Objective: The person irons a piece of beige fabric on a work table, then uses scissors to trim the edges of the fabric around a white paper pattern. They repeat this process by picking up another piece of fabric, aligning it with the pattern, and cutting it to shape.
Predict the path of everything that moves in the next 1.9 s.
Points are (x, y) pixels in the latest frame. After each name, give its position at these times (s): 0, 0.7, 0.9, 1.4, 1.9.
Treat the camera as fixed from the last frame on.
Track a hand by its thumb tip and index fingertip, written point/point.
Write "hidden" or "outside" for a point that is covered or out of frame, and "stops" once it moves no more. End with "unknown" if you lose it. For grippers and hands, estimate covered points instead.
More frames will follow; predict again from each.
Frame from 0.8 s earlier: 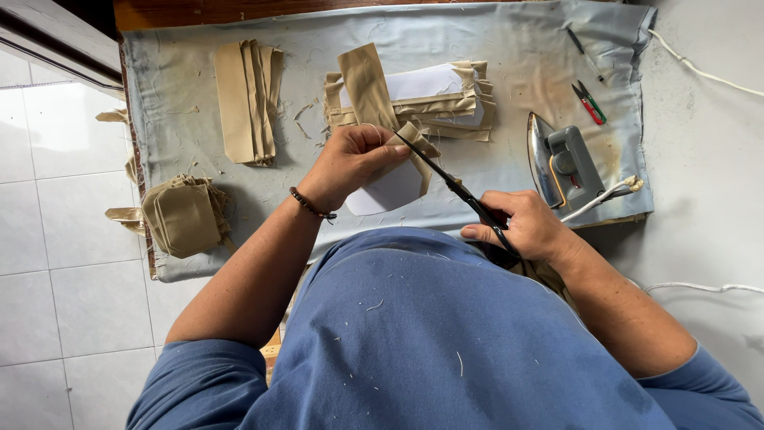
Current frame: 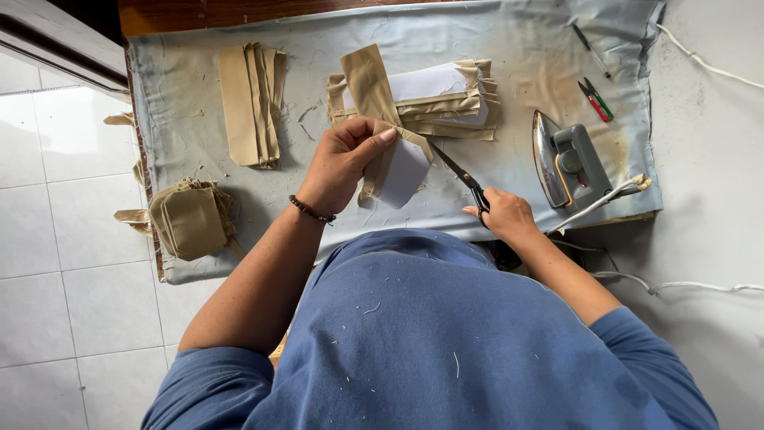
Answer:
black scissors: (468, 182) (481, 219) (481, 219) (481, 219) hidden
beige fabric piece with white paper pattern: (398, 170) (428, 155) (424, 154) (408, 147) (394, 172)
left hand: (391, 132)/(392, 136) (408, 133)/(408, 129) (401, 136)/(403, 132) (390, 141)/(393, 121) (392, 143)/(396, 117)
right hand: (468, 209)/(491, 208) (436, 137)/(458, 113) (408, 156)/(446, 127) (391, 159)/(412, 131) (419, 137)/(421, 119)

